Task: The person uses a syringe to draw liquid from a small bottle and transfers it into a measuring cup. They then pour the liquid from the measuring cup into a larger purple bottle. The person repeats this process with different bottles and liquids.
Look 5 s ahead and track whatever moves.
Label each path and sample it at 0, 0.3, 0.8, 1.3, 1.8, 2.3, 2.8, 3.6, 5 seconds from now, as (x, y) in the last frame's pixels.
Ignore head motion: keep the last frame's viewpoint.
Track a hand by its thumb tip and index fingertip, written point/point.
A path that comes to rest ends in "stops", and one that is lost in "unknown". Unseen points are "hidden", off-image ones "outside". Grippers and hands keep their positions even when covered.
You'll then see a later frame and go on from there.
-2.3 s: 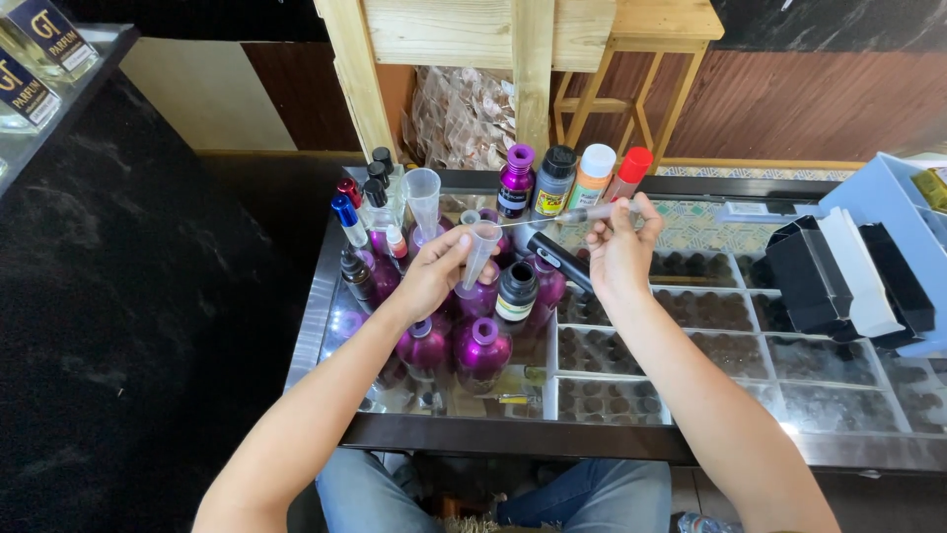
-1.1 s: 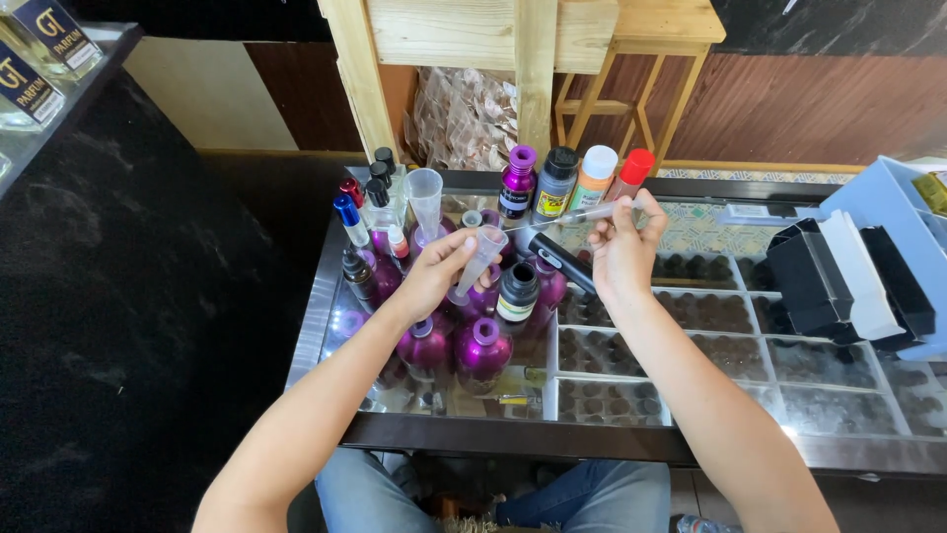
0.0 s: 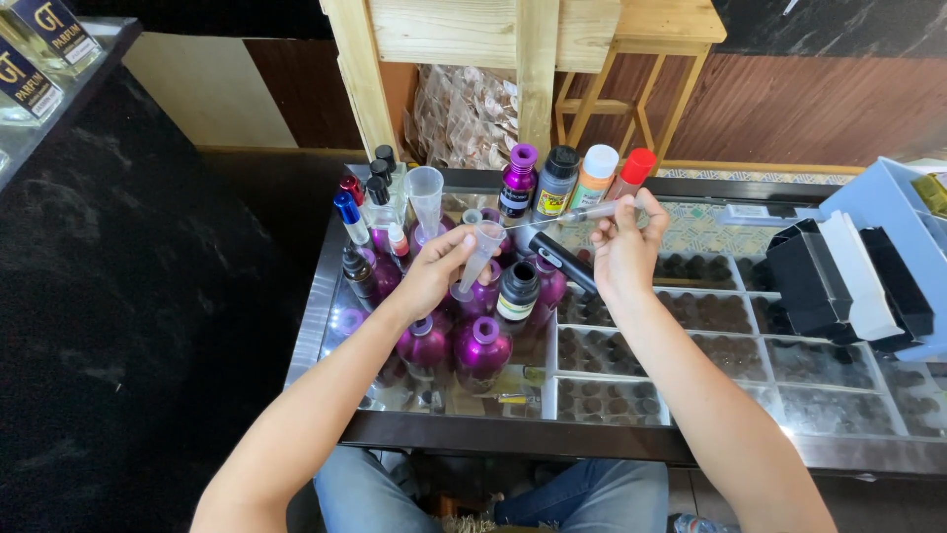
small clear measuring cup: (479, 255) (480, 255) (481, 255) (489, 249) (490, 247) (468, 216) stops
small black bottle with pale label: (516, 295) (516, 295) (516, 295) (516, 295) (516, 295) (516, 295) (516, 295) (468, 284) (470, 287)
left hand: (471, 236)/(495, 228) (471, 235)/(496, 227) (471, 236)/(496, 229) (476, 241)/(500, 223) (490, 289)/(481, 272) (470, 253)/(459, 246) (508, 273)/(523, 245) (477, 259)/(499, 261) (481, 267)/(502, 269)

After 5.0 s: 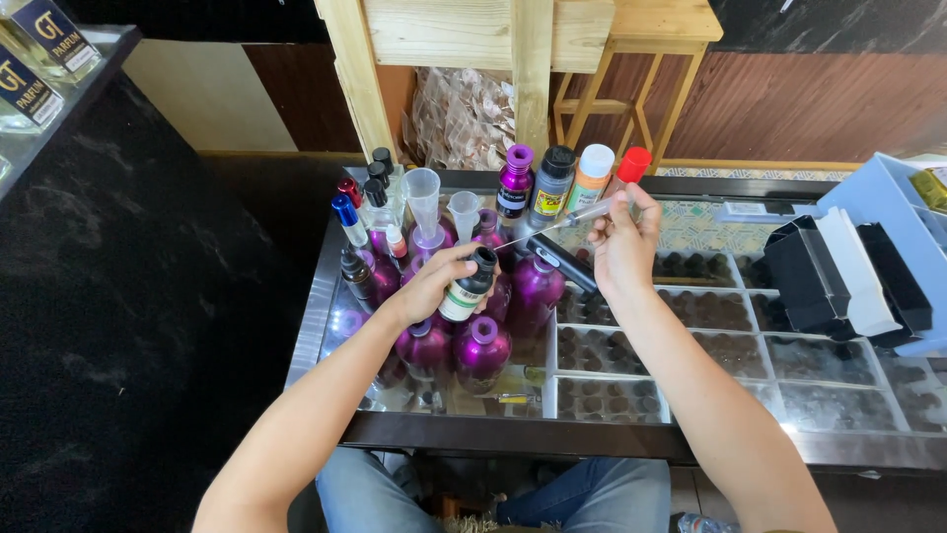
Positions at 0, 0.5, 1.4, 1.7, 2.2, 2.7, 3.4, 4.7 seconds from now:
clear syringe with long needle: (589, 212) (583, 214) hidden hidden (587, 248) stops
small black bottle with pale label: (468, 287) (472, 287) (499, 283) stops
left hand: (477, 268)/(498, 269) (483, 271)/(506, 265) (497, 274)/(514, 248) (479, 250)/(469, 279) (469, 276)/(471, 258) (470, 271)/(465, 267) (491, 266)/(512, 245) (497, 259)/(514, 246)
right hand: (621, 192)/(629, 184) (617, 193)/(623, 184) (561, 238)/(560, 231) (559, 225)/(547, 217) (502, 244)/(497, 223) (475, 230)/(473, 226) (519, 257)/(510, 246) (520, 256)/(503, 251)

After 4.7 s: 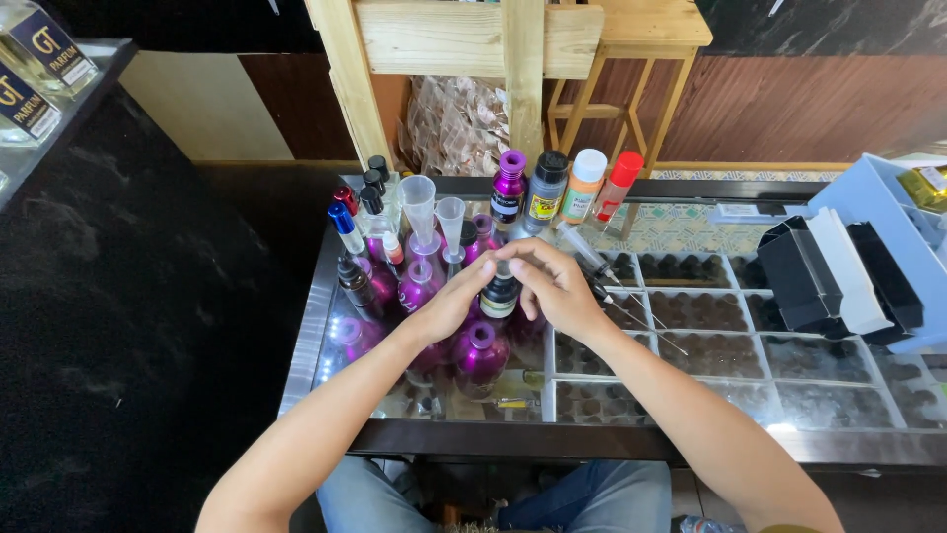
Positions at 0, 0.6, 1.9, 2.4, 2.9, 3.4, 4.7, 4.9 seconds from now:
black screw cap: (468, 232) (468, 232) (468, 232) (468, 232) (468, 232) (468, 232) (514, 237) (505, 247)
left hand: (494, 262)/(511, 250) (498, 259)/(522, 248) (497, 257)/(519, 246) (494, 256)/(512, 242) (513, 317)/(506, 271) (507, 315)/(505, 264) (510, 301)/(504, 252) (509, 301)/(503, 253)
right hand: (517, 259)/(499, 254) (510, 262)/(497, 257) (514, 261)/(498, 238) (514, 258)/(498, 241) (517, 258)/(500, 247) (519, 252)/(508, 240) (521, 246)/(519, 225) (509, 261)/(504, 243)

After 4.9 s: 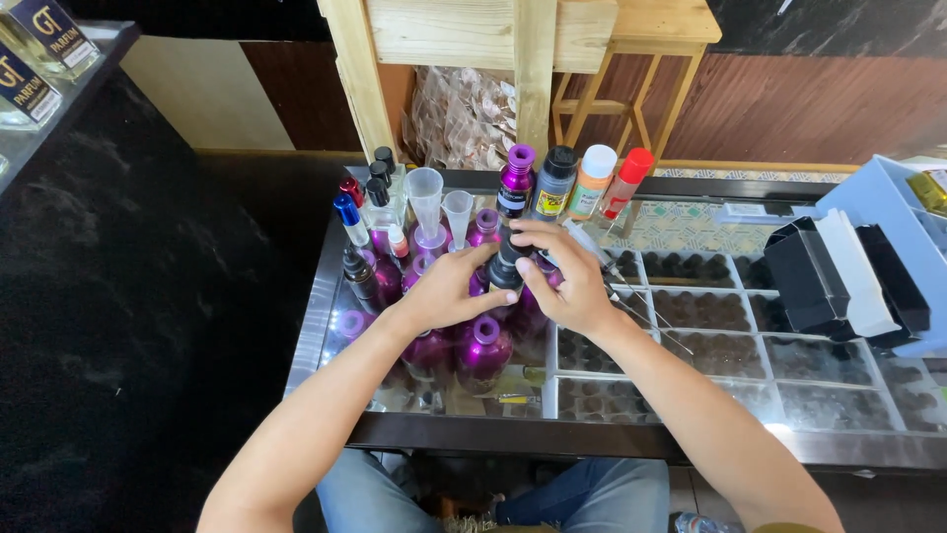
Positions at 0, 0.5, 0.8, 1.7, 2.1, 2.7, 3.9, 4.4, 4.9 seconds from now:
small black bottle with pale label: (503, 275) (504, 277) (505, 277) (506, 281) (508, 282) (507, 279) (501, 236) (493, 224) (478, 186)
black screw cap: (513, 241) (514, 256) (513, 255) (514, 258) (516, 260) (514, 258) (507, 210) (496, 200) (478, 163)
left hand: (515, 297)/(509, 248) (514, 296)/(509, 248) (513, 297)/(510, 250) (515, 303)/(511, 255) (518, 302)/(511, 253) (516, 300)/(509, 250) (465, 264)/(450, 255) stops
right hand: (517, 256)/(512, 238) (505, 269)/(511, 247) (518, 263)/(515, 252) (506, 272)/(525, 244) (504, 273)/(509, 243) (501, 272)/(510, 245) (501, 259)/(515, 220) (496, 255)/(506, 254) (485, 214)/(487, 218)

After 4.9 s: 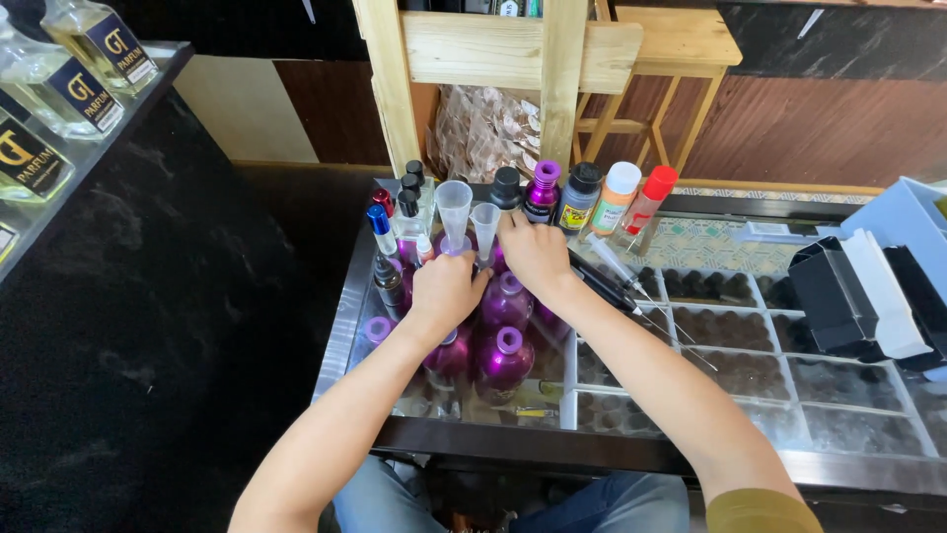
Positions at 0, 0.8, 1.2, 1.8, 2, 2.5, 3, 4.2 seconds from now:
small clear measuring cup: (485, 230) (503, 228) (519, 210) stops
large clear measuring cup: (454, 213) (454, 213) (453, 214) (515, 246) (523, 250) (523, 254) (531, 268) (522, 253)
left hand: (489, 273)/(474, 267) (480, 275)/(485, 258) (482, 284)/(469, 250) (518, 289)/(516, 288) (522, 283)/(517, 288) (518, 273)/(518, 242) (518, 284)/(525, 255) (523, 272)/(518, 243)
right hand: (510, 229)/(512, 232) (507, 267)/(489, 268) (513, 257)/(500, 238) (542, 282)/(536, 270) (539, 284)/(536, 275) (563, 260)/(561, 238) (541, 287)/(527, 268) (585, 240)/(585, 235)

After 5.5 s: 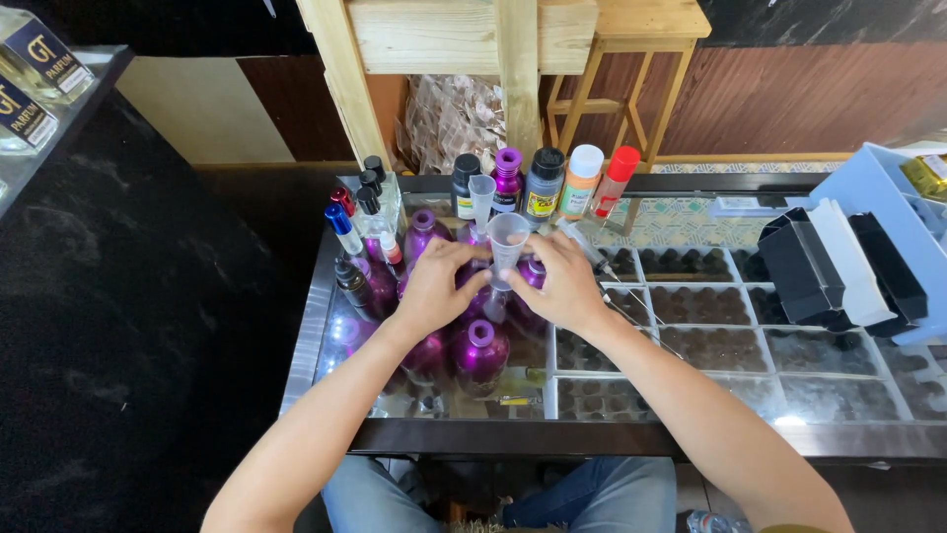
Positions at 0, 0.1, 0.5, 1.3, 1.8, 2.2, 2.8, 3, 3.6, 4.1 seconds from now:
small clear measuring cup: (481, 200) (481, 200) (481, 200) (475, 226) (472, 233) (466, 226) stops
left hand: (489, 275)/(490, 257) (480, 269)/(483, 246) (494, 278)/(487, 242) (475, 271)/(470, 264) (470, 253)/(460, 203) (475, 243)/(457, 217) (459, 236)/(452, 224) (458, 236)/(451, 225) (458, 232)/(456, 219) (457, 230)/(456, 218)
right hand: (508, 274)/(512, 240) (513, 266)/(521, 238) (514, 264)/(523, 235) (512, 269)/(521, 238) (512, 274)/(526, 251) (509, 280)/(523, 260) (497, 295)/(516, 277) (496, 296)/(513, 278) stops

